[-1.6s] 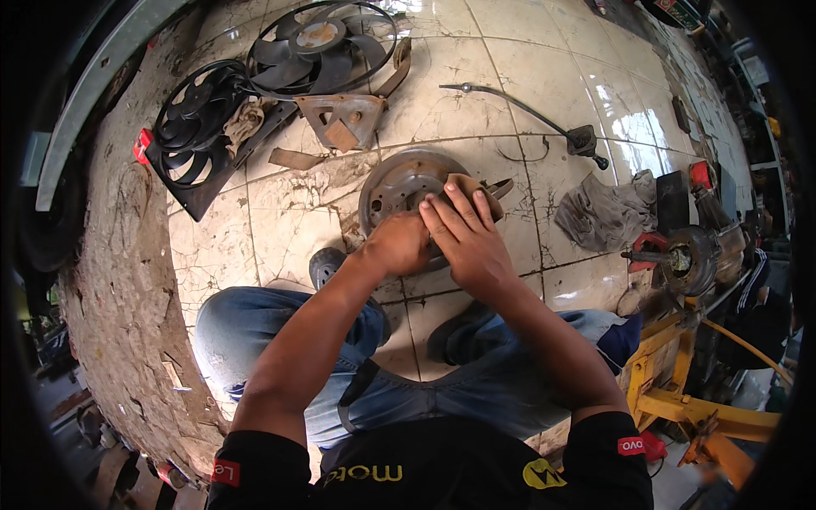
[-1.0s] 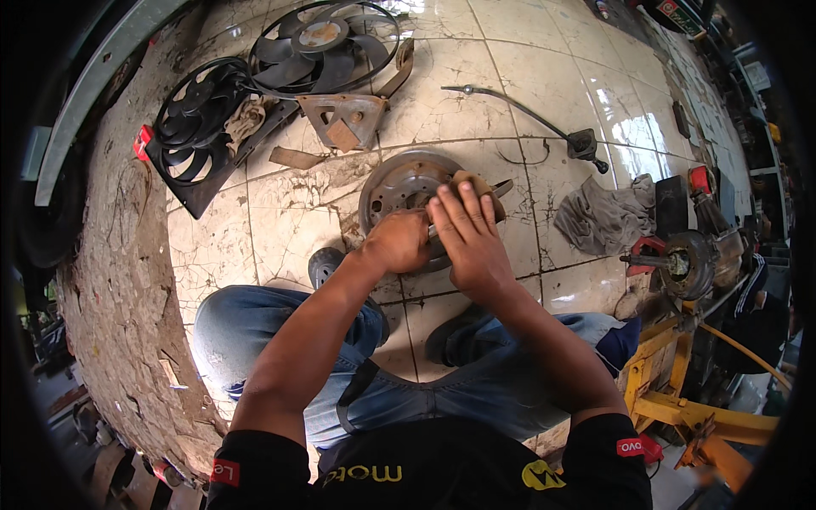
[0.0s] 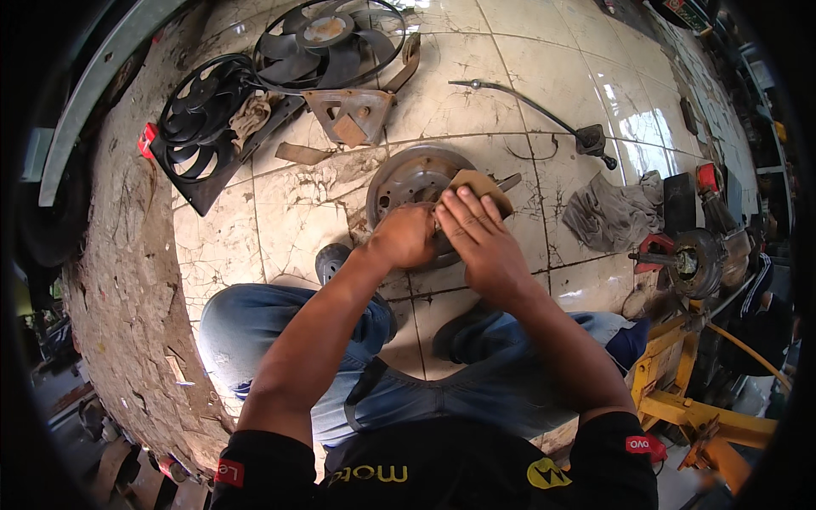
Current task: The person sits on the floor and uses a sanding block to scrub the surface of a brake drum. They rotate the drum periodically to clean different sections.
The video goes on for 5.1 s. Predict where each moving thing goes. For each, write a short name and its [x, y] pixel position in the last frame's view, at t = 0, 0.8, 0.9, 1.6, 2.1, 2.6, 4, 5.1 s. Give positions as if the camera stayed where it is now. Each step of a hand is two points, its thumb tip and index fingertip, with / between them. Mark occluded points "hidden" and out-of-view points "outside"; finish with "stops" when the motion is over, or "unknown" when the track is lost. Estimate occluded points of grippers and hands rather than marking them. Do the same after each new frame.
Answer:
brown sandpaper sheet: [478, 191] [509, 176] [472, 192] [470, 194] [501, 180] [469, 187] [501, 183] [467, 189]
curved metal brake shoe: [505, 185] [461, 208] [504, 185] [503, 184] [456, 210] [502, 181] [439, 211] [489, 186]
left hand: [430, 244]/[436, 213] [429, 241]/[441, 210] [421, 244]/[437, 218] [417, 246]/[429, 221] [431, 238]/[437, 215] [422, 243]/[424, 225] [413, 239]/[415, 219] [417, 238]/[423, 215]
right hand: [476, 242]/[450, 202] [496, 226]/[479, 181] [476, 243]/[450, 202] [474, 247]/[445, 209] [494, 230]/[475, 187] [480, 245]/[448, 208] [476, 229]/[467, 185] [456, 243]/[438, 202]

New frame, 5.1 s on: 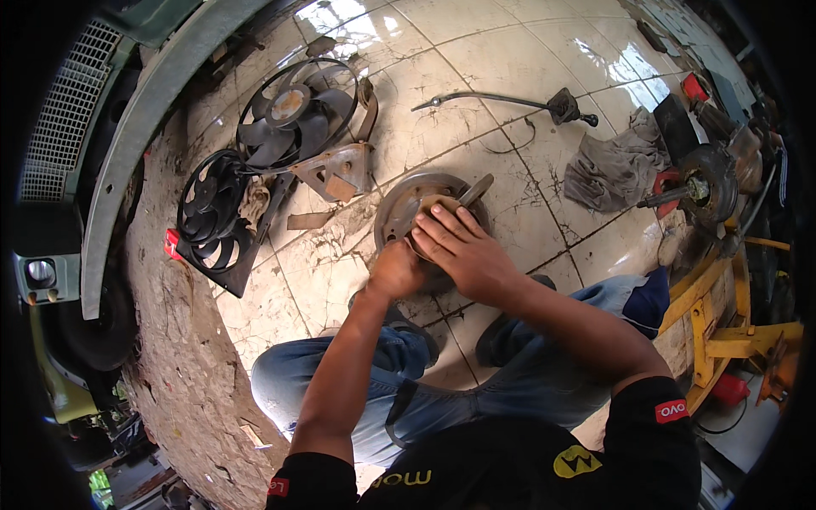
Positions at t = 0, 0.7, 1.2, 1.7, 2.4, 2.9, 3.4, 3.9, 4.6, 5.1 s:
brown sandpaper sheet: [441, 208] [444, 202] [453, 194] [453, 189] [471, 177] [438, 207] [470, 176] [435, 206] [442, 189] [456, 184]
curved metal brake shoe: [472, 194] [473, 190] [428, 233] [426, 229] [438, 222] [469, 189] [438, 224] [470, 185] [425, 236] [433, 233]
right hand: [449, 258]/[418, 228] [460, 254]/[430, 220] [462, 248]/[438, 211] [469, 237]/[445, 197] [480, 229]/[453, 185] [459, 262]/[421, 230] [480, 223]/[464, 185] [460, 252]/[424, 223] [465, 241]/[435, 210] [464, 242]/[440, 206]

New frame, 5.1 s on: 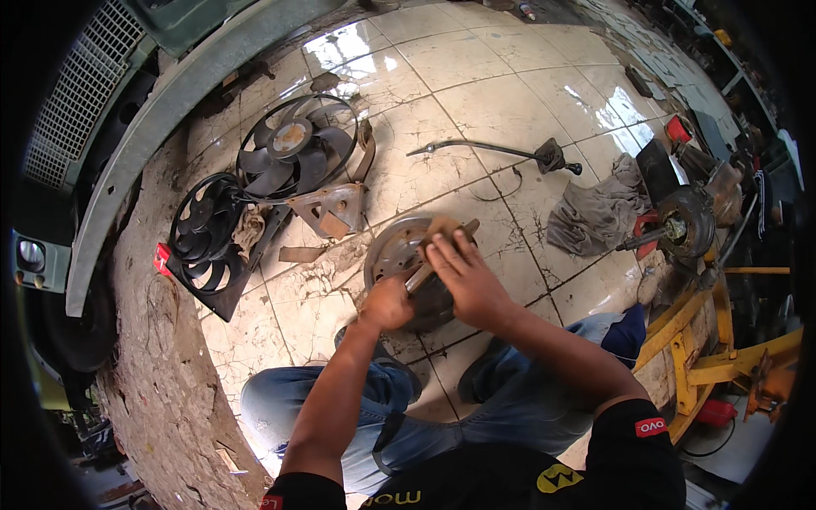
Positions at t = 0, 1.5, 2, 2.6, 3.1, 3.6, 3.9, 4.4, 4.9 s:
brown sandpaper sheet: [445, 229] [450, 219] [433, 241] [446, 225] [434, 238] [457, 228] [462, 222] [436, 235] [463, 219]
curved metal brake shoe: [421, 274] [427, 261] [424, 275] [427, 267] [418, 275] [425, 269] [430, 264] [415, 276] [437, 261]
left hand: [411, 299]/[413, 271] [408, 294]/[404, 291] [416, 300]/[418, 285] [416, 295]/[409, 289] [411, 303]/[408, 287] [411, 296]/[413, 270] [408, 299]/[409, 278] [409, 298]/[407, 282] [416, 302]/[413, 278]
right hand: [450, 283]/[429, 250] [458, 273]/[442, 231] [455, 292]/[423, 264] [457, 279]/[438, 241] [451, 288]/[424, 253] [455, 278]/[437, 240] [467, 271]/[449, 226] [454, 285]/[420, 252] [475, 259]/[453, 224]

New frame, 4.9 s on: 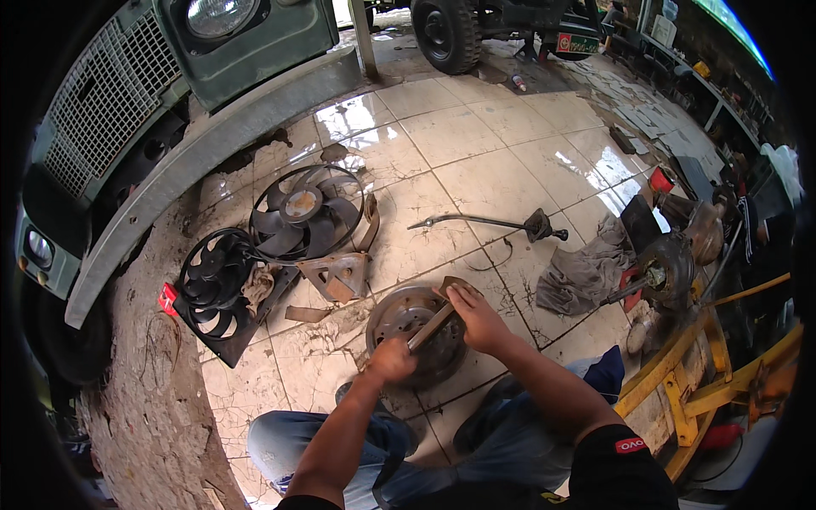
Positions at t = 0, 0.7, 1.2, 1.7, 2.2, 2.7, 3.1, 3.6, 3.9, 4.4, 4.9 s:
brown sandpaper sheet: [454, 287] [451, 287] [422, 312] [443, 295] [441, 301] [424, 310] [435, 298] [439, 299] [444, 294] [445, 293] [428, 307]
curved metal brake shoe: [431, 325] [425, 326] [451, 302] [420, 333] [415, 339] [453, 300] [413, 338] [415, 337] [418, 334] [418, 334] [408, 343]
right hand: [465, 322]/[446, 291] [459, 333]/[445, 294] [436, 360]/[408, 331] [449, 341]/[428, 308] [442, 349]/[419, 315] [437, 360]/[406, 335] [442, 350]/[417, 318] [444, 345]/[420, 314] [446, 341]/[424, 310] [447, 341]/[427, 308] [443, 351]/[412, 320]

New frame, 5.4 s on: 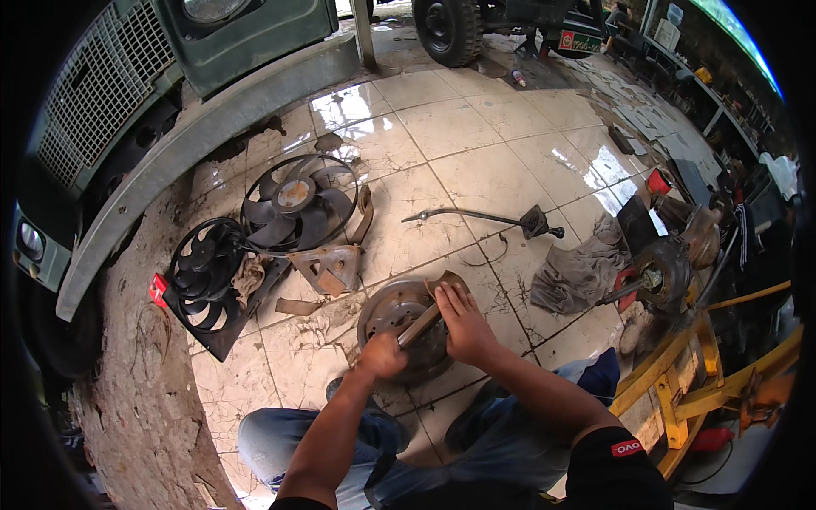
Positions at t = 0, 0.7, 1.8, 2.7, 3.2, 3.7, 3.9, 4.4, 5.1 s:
brown sandpaper sheet: [449, 284] [446, 285] [440, 291] [414, 308] [421, 298] [442, 281] [420, 302] [435, 290] [424, 299]
curved metal brake shoe: [420, 325] [420, 323] [424, 323] [450, 292] [407, 329] [421, 316] [407, 332] [417, 325] [410, 336]
left hand: [402, 356]/[401, 332] [401, 355]/[401, 330] [405, 358]/[405, 330] [401, 354]/[397, 351] [401, 353]/[400, 335] stops
right hand: [451, 331]/[435, 293] [448, 329]/[432, 291] [453, 328]/[431, 294] [432, 351]/[402, 325] [439, 338]/[407, 314] [450, 322]/[431, 287] [434, 346]/[406, 317] [443, 330]/[421, 297] [436, 347]/[407, 316]

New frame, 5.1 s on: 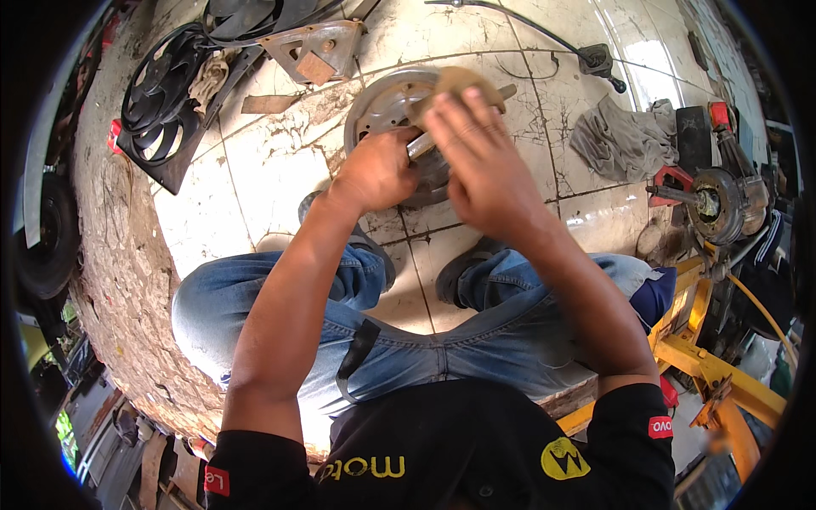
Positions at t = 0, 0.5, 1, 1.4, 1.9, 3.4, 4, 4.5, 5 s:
brown sandpaper sheet: [462, 92] [485, 77] [499, 82] [500, 77] [454, 91] [450, 101] [475, 120] [460, 140] [458, 120]
curved metal brake shoe: [423, 143] [435, 129] [441, 129] [449, 121] [416, 142] [410, 152] [428, 155] [432, 155] [421, 147]
left hand: [407, 174]/[414, 134] [411, 170]/[417, 129] [414, 170]/[417, 127] [412, 170]/[418, 125] [404, 175]/[413, 138] [395, 180]/[409, 139] [367, 186]/[403, 149] [392, 180]/[423, 144] [382, 176]/[396, 146]
right hand: [463, 168]/[430, 112] [483, 143]/[463, 84] [480, 147]/[471, 87] [489, 137]/[491, 74] [458, 172]/[425, 117] [460, 164]/[435, 116] [506, 144]/[483, 107] [504, 162]/[473, 119] [495, 147]/[460, 100]

